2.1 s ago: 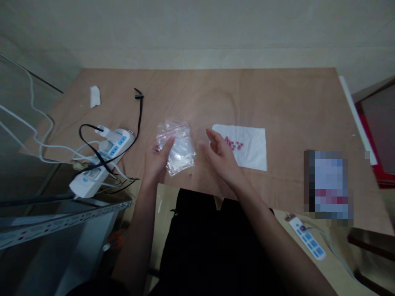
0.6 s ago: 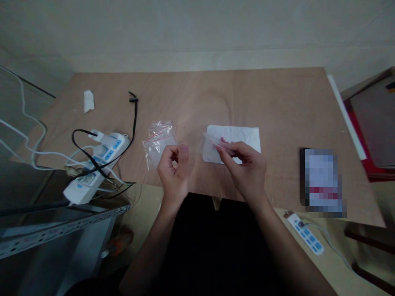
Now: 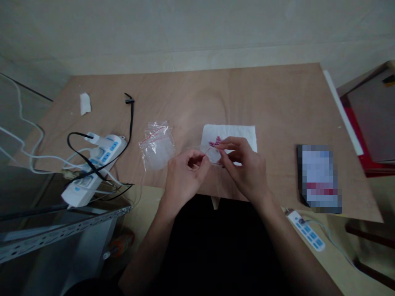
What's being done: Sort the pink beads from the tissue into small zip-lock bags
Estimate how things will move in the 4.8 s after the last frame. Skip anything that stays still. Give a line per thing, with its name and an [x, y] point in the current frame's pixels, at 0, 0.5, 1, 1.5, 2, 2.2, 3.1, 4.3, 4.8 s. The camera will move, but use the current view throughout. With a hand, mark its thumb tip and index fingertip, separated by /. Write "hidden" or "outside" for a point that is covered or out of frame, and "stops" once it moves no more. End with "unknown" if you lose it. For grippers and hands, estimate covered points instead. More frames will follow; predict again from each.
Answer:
small clear zip-lock bag: [210, 156] [215, 168] [204, 169] [200, 170] [200, 164] [208, 159] [219, 156] [222, 166] [225, 165]
pinch of pink beads: hidden hidden [227, 145] [227, 144] [232, 136] [219, 143] hidden hidden hidden
left hand: [207, 157]/[208, 162] [215, 173]/[214, 172] [215, 172]/[209, 162] [212, 173]/[206, 161] [214, 168]/[205, 156] [222, 160]/[211, 149] [211, 149]/[209, 148] [222, 155]/[220, 158] [221, 159]/[227, 159]
right hand: [221, 153]/[214, 146] [219, 165]/[209, 168] [228, 152]/[223, 147] [231, 142]/[225, 143] [233, 136]/[229, 139] [221, 141]/[218, 143] [225, 149]/[226, 138] [224, 158]/[226, 160] [230, 158]/[228, 160]

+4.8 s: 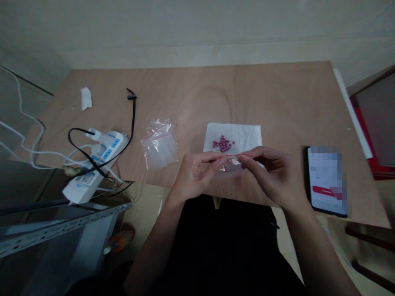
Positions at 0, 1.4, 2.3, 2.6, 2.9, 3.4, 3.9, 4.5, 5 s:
small clear zip-lock bag: [230, 165] [273, 132] stops
small clear zip-lock bag: [160, 150] [188, 160] [211, 176] [200, 173] [203, 174] [202, 173] [204, 171] [205, 166] [210, 161]
pinch of pink beads: hidden hidden hidden [228, 144] [229, 143] [227, 140] [225, 137] [225, 137] [209, 159]
left hand: [228, 160]/[234, 160] [185, 157]/[185, 156] [225, 190]/[218, 167] [220, 179]/[207, 166] [221, 182]/[208, 168] [219, 181]/[209, 169] [221, 180]/[210, 167] [222, 171]/[211, 159] [227, 168]/[217, 155]
right hand: [237, 159]/[235, 161] [224, 145]/[219, 138] [205, 183]/[210, 181] [234, 144]/[230, 139] [230, 143]/[227, 142] [228, 140]/[226, 140] [225, 138]/[224, 140] [225, 140]/[223, 141] [218, 157]/[214, 157]

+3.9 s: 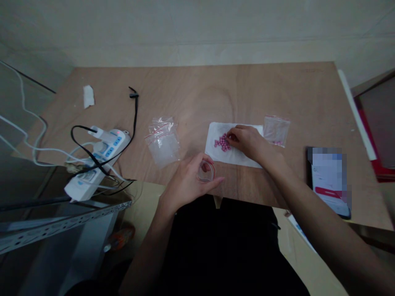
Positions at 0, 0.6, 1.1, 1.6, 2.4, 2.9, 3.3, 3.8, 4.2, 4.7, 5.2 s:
small clear zip-lock bag: [206, 170] [207, 165] [213, 160] [206, 162] [219, 159] [225, 158] [226, 163] [231, 164] [236, 163] [283, 125] [280, 126]
pinch of pink beads: [226, 136] [228, 136] [211, 158] hidden hidden hidden hidden hidden hidden hidden hidden
left hand: [223, 179]/[212, 167] [224, 170]/[214, 159] [230, 167]/[220, 154] [223, 165]/[212, 155] [238, 172]/[222, 148] [218, 151]/[216, 153] [226, 155]/[222, 159] [232, 158]/[230, 162] [231, 156]/[236, 159] [163, 149]/[145, 147] [157, 146]/[156, 144]
right hand: [227, 138]/[226, 139] [227, 140]/[225, 140] [220, 156]/[216, 156] [228, 144]/[226, 143] [222, 164]/[222, 165] [234, 153]/[235, 156] [229, 158]/[231, 157] [231, 159]/[230, 161] [243, 153]/[237, 150] [298, 111]/[300, 99] [274, 121]/[274, 108]

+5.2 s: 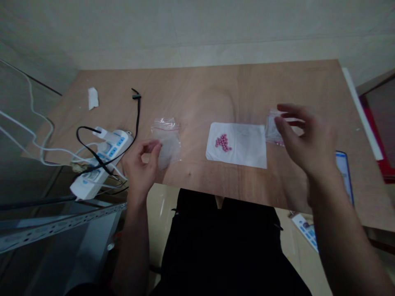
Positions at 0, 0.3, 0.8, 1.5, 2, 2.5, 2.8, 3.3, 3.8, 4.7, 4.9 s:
small clear zip-lock bag: [167, 146] [201, 154] [212, 164] [199, 167] [197, 166] [213, 163] [197, 157] [178, 156] [212, 157] [218, 155] [225, 154]
pinch of pink beads: hidden hidden hidden [225, 151] [229, 147] [212, 159] hidden hidden hidden [215, 168] [221, 166]
left hand: [159, 147]/[158, 145] [191, 156]/[192, 155] [209, 171]/[208, 155] [220, 173]/[208, 157] [217, 173]/[207, 159] [226, 170]/[222, 156] [217, 162]/[206, 149] [199, 157]/[187, 147] [229, 170]/[218, 148] [219, 142]/[216, 143] [221, 141]/[217, 143]
right hand: [275, 120]/[275, 108] [226, 144]/[223, 138] [222, 170]/[220, 164] [226, 151]/[228, 144] [231, 145]/[227, 147] [215, 163]/[208, 163] [222, 153]/[215, 152] [215, 173]/[213, 176] [211, 154]/[206, 156] [225, 154]/[227, 153] [231, 142]/[235, 136]

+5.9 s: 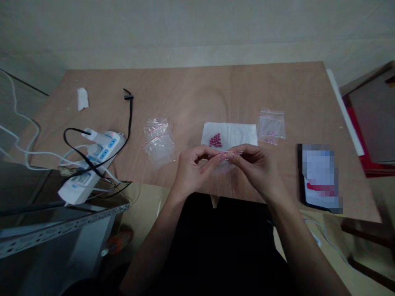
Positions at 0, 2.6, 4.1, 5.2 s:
small clear zip-lock bag: [225, 161] [273, 121] stops
small clear zip-lock bag: [159, 150] [227, 139] [209, 158] [210, 158]
left hand: [229, 156]/[223, 159] [195, 110]/[203, 136] [222, 164]/[216, 152] [225, 165]/[218, 152]
right hand: [223, 156]/[226, 157] [237, 144]/[235, 127] [228, 148]/[227, 146] [221, 148]/[214, 148]

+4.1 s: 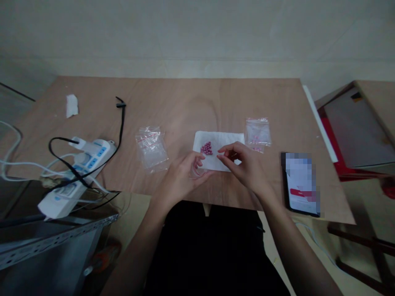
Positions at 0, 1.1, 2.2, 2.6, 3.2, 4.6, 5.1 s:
small clear zip-lock bag: [197, 168] [199, 169] [191, 169] [203, 165] [217, 170] [220, 170] [259, 132]
left hand: [211, 173]/[205, 161] [213, 174]/[207, 161] [206, 171]/[198, 159] [218, 171]/[210, 155] [209, 158]/[206, 163] [211, 166]/[213, 167] [154, 148]/[139, 147]
right hand: [216, 157]/[215, 155] [209, 158]/[203, 158] [208, 151]/[207, 150] [203, 171]/[203, 171] [226, 162]/[225, 166] [229, 160]/[220, 163] [273, 119]/[274, 116]

